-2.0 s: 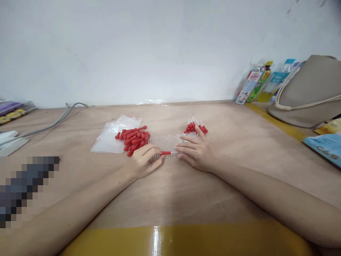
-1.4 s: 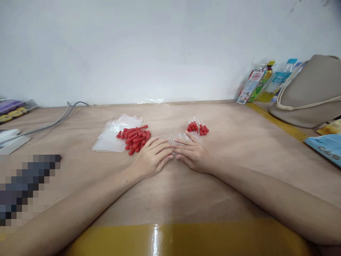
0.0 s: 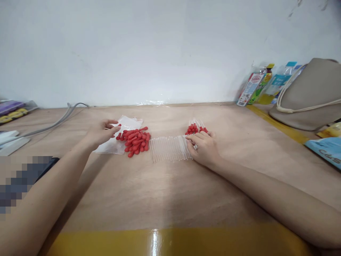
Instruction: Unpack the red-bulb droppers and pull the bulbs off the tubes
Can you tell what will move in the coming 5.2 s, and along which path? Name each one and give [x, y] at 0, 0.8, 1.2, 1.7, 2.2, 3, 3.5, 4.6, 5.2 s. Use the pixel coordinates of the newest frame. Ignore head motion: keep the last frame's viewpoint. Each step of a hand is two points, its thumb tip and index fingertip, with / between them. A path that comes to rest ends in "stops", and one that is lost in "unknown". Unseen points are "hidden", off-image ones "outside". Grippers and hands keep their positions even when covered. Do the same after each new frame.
clear dropper tube: [189, 139] [189, 149] hidden hidden hidden hidden hidden hidden hidden
red rubber dropper bulb: hidden hidden [190, 128] [181, 121] [163, 154] [168, 157] [168, 162] [111, 123] [112, 131]
clear dropper tube: hidden hidden hidden [187, 116] [177, 152] [178, 157] [179, 161] [183, 136] [179, 147]
left hand: [122, 126]/[118, 123] [161, 130]/[160, 130] [194, 128]/[189, 126] [180, 121]/[178, 125] [159, 158]/[161, 154] [169, 160]/[173, 156] [169, 163]/[171, 161] [116, 127]/[114, 120] [116, 129]/[115, 128]
right hand: [189, 140]/[187, 140] [185, 149]/[188, 146] [189, 147]/[191, 149] [194, 141]/[193, 134] [180, 158]/[178, 148] [177, 158]/[173, 157] [179, 162]/[177, 163] [186, 141]/[183, 139] [173, 155]/[177, 149]

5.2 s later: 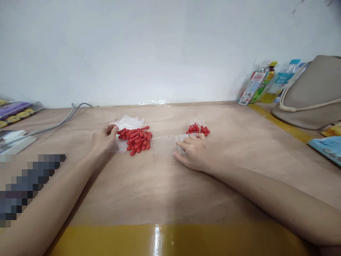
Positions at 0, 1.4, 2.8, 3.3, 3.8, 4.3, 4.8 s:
red rubber dropper bulb: hidden [190, 127] [168, 155] [166, 159] [131, 124] [121, 130] hidden
clear dropper tube: hidden hidden [178, 154] [177, 158] [178, 141] [178, 147] hidden
left hand: [118, 128]/[117, 127] [192, 128]/[189, 129] [168, 157]/[171, 154] [166, 159]/[169, 159] [132, 128]/[135, 121] [126, 126]/[123, 126] [146, 125]/[145, 125]
right hand: [174, 153]/[178, 147] [186, 148]/[189, 152] [176, 156]/[173, 154] [180, 159]/[176, 159] [183, 145]/[178, 141] [174, 153]/[175, 148] [176, 161]/[177, 160]

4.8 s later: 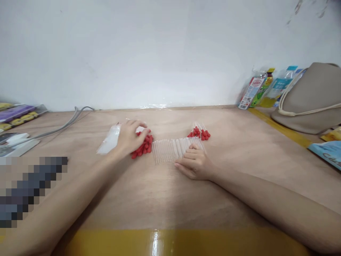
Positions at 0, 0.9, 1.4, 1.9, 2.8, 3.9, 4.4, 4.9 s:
red rubber dropper bulb: hidden [191, 133] [180, 129] [164, 158] [169, 161] [150, 148] [126, 124] [123, 131]
clear dropper tube: hidden hidden [187, 119] [178, 156] [178, 160] [180, 148] [177, 143] [171, 152]
left hand: [147, 129]/[146, 129] [197, 130]/[193, 133] [180, 132]/[176, 134] [162, 162]/[161, 160] [169, 163]/[173, 160] [150, 149]/[153, 149] [128, 128]/[127, 123] [127, 125]/[126, 129]
right hand: [177, 164]/[178, 163] [179, 166]/[180, 166] [187, 151]/[186, 141] [180, 157]/[176, 152] [177, 163]/[173, 160] [186, 150]/[184, 147] [177, 145]/[176, 146] [163, 162]/[172, 154]

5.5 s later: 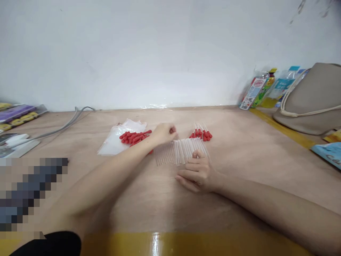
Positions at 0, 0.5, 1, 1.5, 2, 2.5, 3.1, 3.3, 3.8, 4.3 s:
red rubber dropper bulb: hidden [195, 132] [180, 123] [162, 155] [167, 158] [168, 158] [169, 165] [168, 166] [159, 160] [130, 126]
clear dropper tube: hidden hidden [189, 114] [177, 155] [179, 158] [179, 158] [179, 164] [179, 165] [187, 155] [178, 142]
left hand: [177, 134]/[175, 134] [202, 135]/[195, 135] [181, 127]/[178, 127] [159, 158]/[160, 155] [169, 162]/[172, 155] [171, 161]/[174, 155] [170, 165]/[171, 166] [169, 167]/[170, 167] [161, 164]/[163, 165] [131, 129]/[130, 123]
right hand: [179, 177]/[186, 178] [179, 174]/[186, 176] [183, 161]/[188, 166] [180, 159]/[177, 145] [177, 159]/[174, 156] [177, 160]/[172, 158] [180, 166]/[176, 165] [182, 167]/[177, 165] [191, 160]/[184, 158] [179, 144]/[174, 142]

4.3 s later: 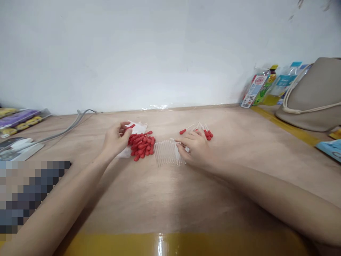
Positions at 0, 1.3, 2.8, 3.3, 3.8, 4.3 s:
red rubber dropper bulb: [182, 132] [183, 132] [180, 147] [172, 161] [168, 166] [154, 148]
clear dropper tube: [190, 127] [190, 127] [192, 148] [182, 162] [178, 165] [178, 147]
left hand: [131, 130]/[131, 125] [149, 152]/[151, 151] [172, 160]/[170, 148] [175, 163]/[177, 159] [170, 167]/[171, 167] [154, 149]/[157, 144]
right hand: [180, 144]/[175, 143] [188, 129]/[184, 131] [188, 150]/[186, 149] [182, 164]/[179, 162] [186, 165]/[180, 166] [184, 151]/[180, 148]

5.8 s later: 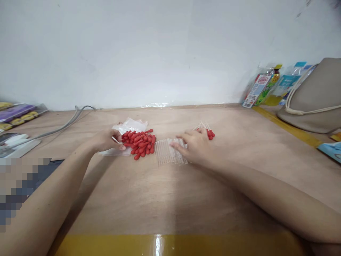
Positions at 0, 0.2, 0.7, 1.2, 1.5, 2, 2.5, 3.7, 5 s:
red rubber dropper bulb: [188, 135] [188, 135] [183, 129] [173, 160] [172, 159] [173, 165] [172, 169] [120, 140] hidden
clear dropper tube: hidden [195, 129] [192, 126] [186, 160] [184, 160] [184, 165] [183, 168] [174, 149] hidden
left hand: [126, 147]/[117, 142] [129, 138]/[120, 136] [164, 156]/[163, 154] [171, 163]/[175, 152] [172, 162]/[175, 156] [175, 165]/[174, 164] [172, 168]/[172, 170] [129, 140]/[122, 139] [135, 140]/[131, 139]
right hand: [173, 143]/[178, 139] [195, 126]/[191, 128] [187, 128]/[185, 128] [183, 158]/[180, 157] [184, 159]/[184, 157] [182, 164]/[183, 164] [184, 168]/[182, 167] [172, 149]/[176, 151] [205, 130]/[208, 135]

